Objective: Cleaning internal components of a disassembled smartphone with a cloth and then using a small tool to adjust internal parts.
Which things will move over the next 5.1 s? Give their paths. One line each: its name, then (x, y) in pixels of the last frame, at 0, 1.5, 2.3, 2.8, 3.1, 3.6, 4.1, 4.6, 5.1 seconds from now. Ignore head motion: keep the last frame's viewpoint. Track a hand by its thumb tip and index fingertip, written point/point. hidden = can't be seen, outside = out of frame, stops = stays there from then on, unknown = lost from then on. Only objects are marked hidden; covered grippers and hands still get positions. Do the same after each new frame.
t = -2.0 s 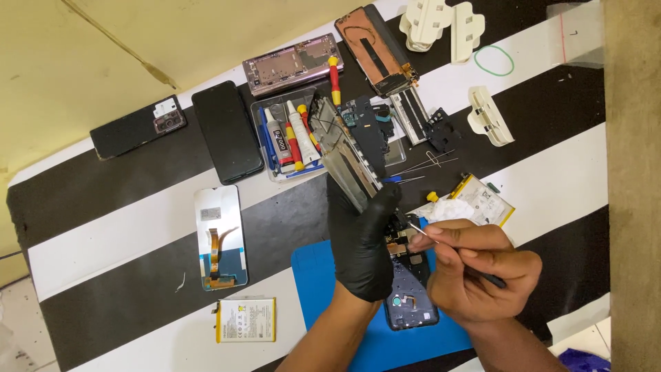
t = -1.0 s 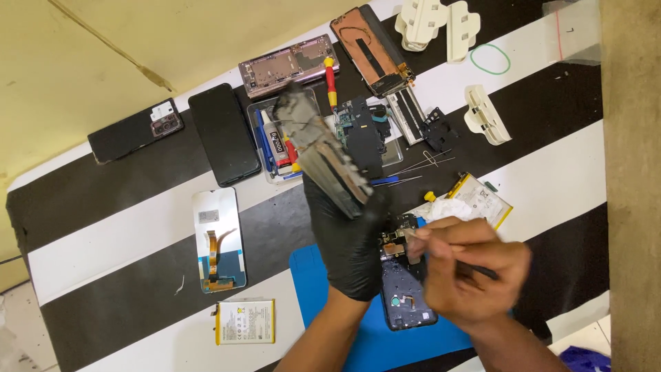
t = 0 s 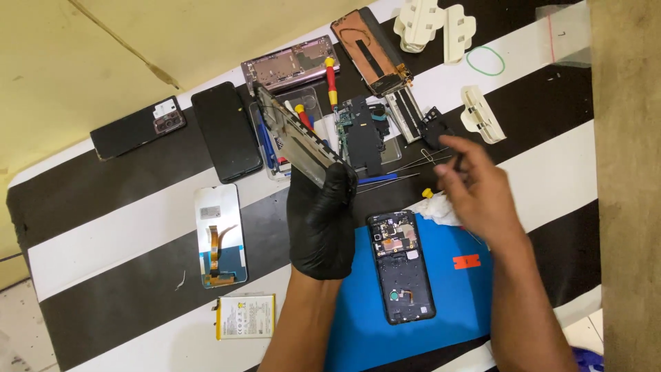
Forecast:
grey phone midframe with copper ribbon cable: (302, 145) (364, 157) (351, 149) (364, 143) (377, 142) (368, 144) (352, 153) (353, 165) (354, 174)
crumpled white cloth: (437, 211) (435, 219) (431, 209) (419, 230) (425, 236) (416, 240) (411, 236) (417, 238) (415, 242)
left hand: (336, 169)/(311, 141) (413, 185)/(361, 141) (428, 193)/(333, 144) (432, 203)/(338, 138) (427, 203)/(334, 134) (427, 200)/(335, 136) (425, 192)/(341, 146) (419, 200)/(358, 162) (402, 200)/(365, 167)
right hand: (443, 171)/(444, 139) (441, 202)/(464, 176) (445, 207)/(436, 193) (428, 207)/(426, 201) (428, 207)/(425, 205) (420, 209)/(419, 206) (417, 208)/(420, 205) (420, 210)/(422, 210) (417, 218)/(421, 216)

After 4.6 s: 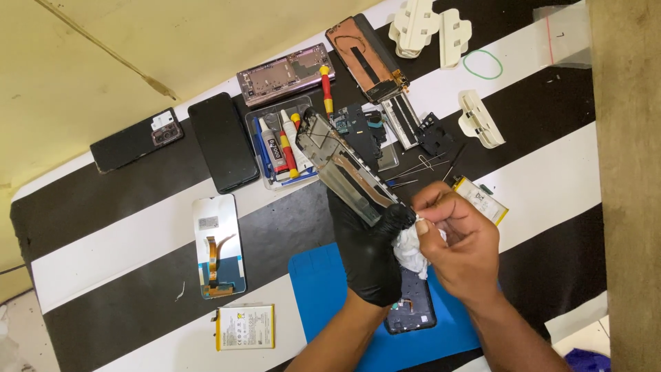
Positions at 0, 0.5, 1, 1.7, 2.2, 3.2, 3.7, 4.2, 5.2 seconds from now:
grey phone midframe with copper ribbon cable: (348, 174) (349, 183) (350, 174) (339, 173) (361, 162) (419, 174) (362, 158) (360, 154) (385, 165)
crumpled white cloth: (412, 249) (409, 253) (414, 238) (399, 244) (416, 246) (449, 232) (440, 228) (412, 224) (429, 237)
left hand: (414, 209)/(354, 171) (398, 209)/(361, 175) (396, 195)/(371, 169) (402, 191)/(337, 166) (422, 202)/(380, 164) (448, 240)/(379, 152) (407, 210)/(363, 153) (402, 192)/(355, 148) (438, 228)/(360, 149)
right hand: (417, 218)/(419, 218) (413, 227)/(417, 226) (426, 215)/(426, 213) (402, 219)/(405, 218) (421, 221)/(422, 219) (451, 202)/(452, 207) (448, 196)/(448, 190) (422, 203)/(421, 188) (435, 199)/(426, 198)

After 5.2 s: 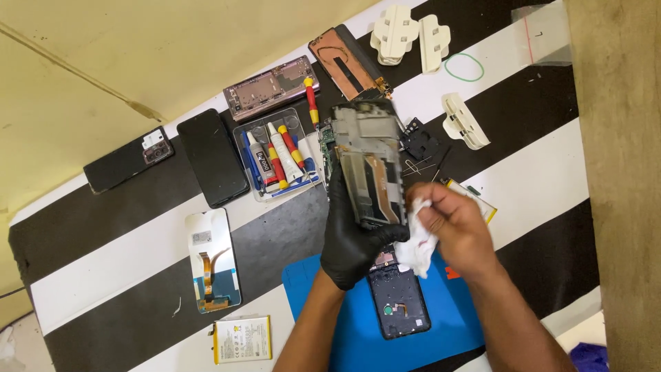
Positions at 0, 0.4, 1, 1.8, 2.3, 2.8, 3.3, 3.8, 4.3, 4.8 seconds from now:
grey phone midframe with copper ribbon cable: (370, 173) (323, 173) (342, 189) (343, 184) (336, 182) (327, 181) (319, 180) (325, 180) (327, 178) (328, 175)
crumpled white cloth: (417, 241) (423, 225) (403, 245) (406, 253) (402, 251) (401, 252) (405, 261) (389, 250) (397, 256) (396, 262)
left hand: (424, 232)/(345, 158) (344, 194)/(340, 171) (373, 206)/(369, 184) (384, 209)/(348, 172) (378, 207)/(343, 170) (378, 203)/(326, 174) (378, 199)/(309, 177) (393, 204)/(307, 180) (398, 203)/(302, 174) (400, 201)/(305, 172)
right hand: (420, 203)/(412, 203) (418, 215)/(424, 203) (399, 230)/(402, 222) (406, 224)/(404, 224) (402, 222)/(406, 210) (404, 225)/(414, 221) (399, 222)/(400, 218) stops

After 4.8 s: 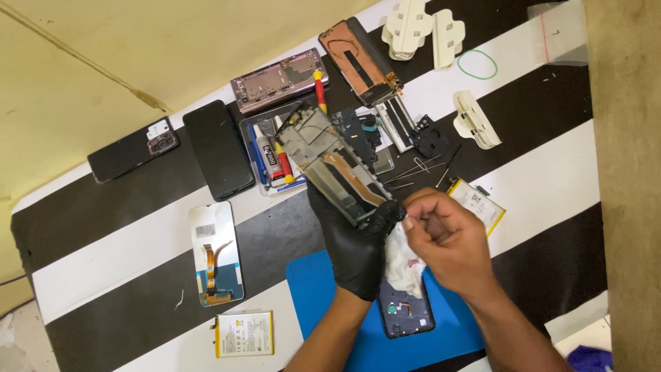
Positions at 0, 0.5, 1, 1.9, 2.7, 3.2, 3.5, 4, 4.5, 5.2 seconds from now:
grey phone midframe with copper ribbon cable: (337, 172) (339, 170) (365, 166) (351, 173) (350, 166) (352, 167) (348, 166) (340, 170) (351, 171) (347, 174)
crumpled white cloth: (403, 261) (408, 259) (421, 269) (399, 253) (409, 262) (431, 232) (417, 244) (396, 238) (402, 250) (402, 252)
left hand: (409, 200)/(313, 168) (402, 196)/(311, 165) (416, 209)/(330, 146) (389, 177)/(351, 167) (416, 204)/(320, 158) (415, 206)/(324, 149) (409, 212)/(326, 158) (408, 211)/(323, 163) (412, 198)/(326, 158) (403, 195)/(319, 165)
right hand: (405, 222)/(408, 219) (407, 221)/(408, 218) (408, 237)/(411, 233) (414, 222)/(415, 219) (413, 223)/(414, 223) (445, 197)/(443, 196) (422, 208)/(421, 203) (413, 225)/(413, 208) (410, 223)/(409, 218) (405, 224)/(407, 219)

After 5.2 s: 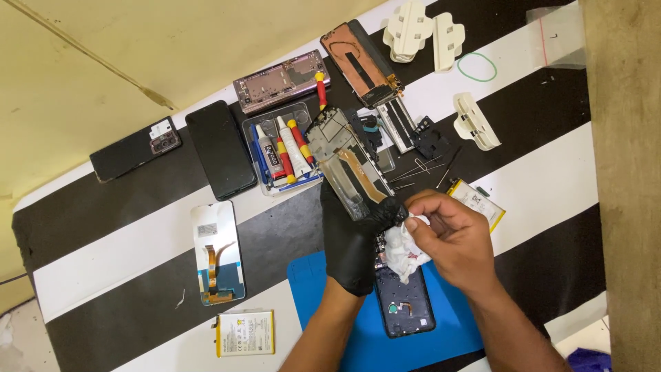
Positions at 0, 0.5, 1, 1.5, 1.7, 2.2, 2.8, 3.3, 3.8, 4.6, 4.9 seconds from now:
grey phone midframe with copper ribbon cable: (350, 173) (344, 171) (349, 167) (332, 162) (341, 166) (359, 168) (376, 187) (367, 202) (369, 207) (374, 208) (368, 207)
crumpled white cloth: (404, 250) (413, 249) (411, 253) (432, 230) (416, 247) (424, 254) (419, 271) (418, 237) (406, 211) (402, 206) (438, 181)
left hand: (406, 193)/(322, 163) (400, 187)/(304, 176) (401, 190)/(306, 173) (398, 192)/(308, 156) (399, 203)/(316, 162) (400, 195)/(334, 147) (386, 202)/(346, 149) (376, 193)/(360, 158) (377, 214)/(360, 166) (385, 220)/(374, 168) (380, 208)/(362, 160)
right hand: (408, 222)/(409, 218) (412, 220)/(412, 213) (408, 219)/(410, 214) (439, 202)/(434, 201) (420, 216)/(429, 202) (437, 209)/(420, 210) (397, 239)/(403, 235) (427, 196)/(411, 198) (413, 207)/(404, 174) (405, 202)/(401, 170) (433, 163)/(439, 144)

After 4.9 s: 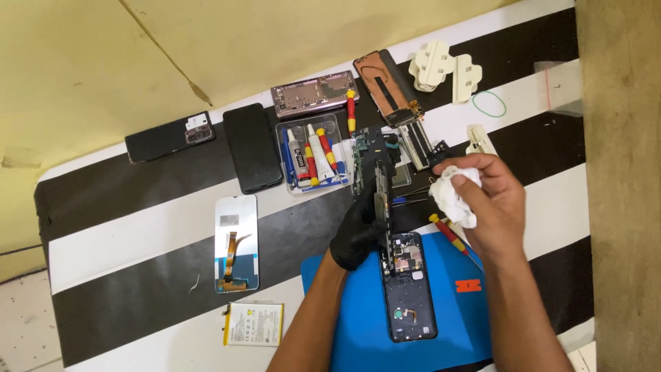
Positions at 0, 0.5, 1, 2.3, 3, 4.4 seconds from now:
grey phone midframe with copper ribbon cable: (384, 215) (375, 212) (390, 214) (358, 206) (398, 227) (394, 219)
crumpled white cloth: (454, 195) (412, 233) (438, 241) (413, 236) (451, 237) (426, 215)
left hand: (396, 217)/(382, 173) (378, 206)/(357, 174) (368, 191)/(365, 169) (331, 188)/(358, 191) (361, 199)/(368, 174) (422, 241)/(398, 171)
right hand: (452, 179)/(458, 163) (390, 231)/(392, 218) (419, 211)/(409, 211) (405, 222)/(396, 211) (419, 232)/(433, 239) (418, 205)/(421, 198)

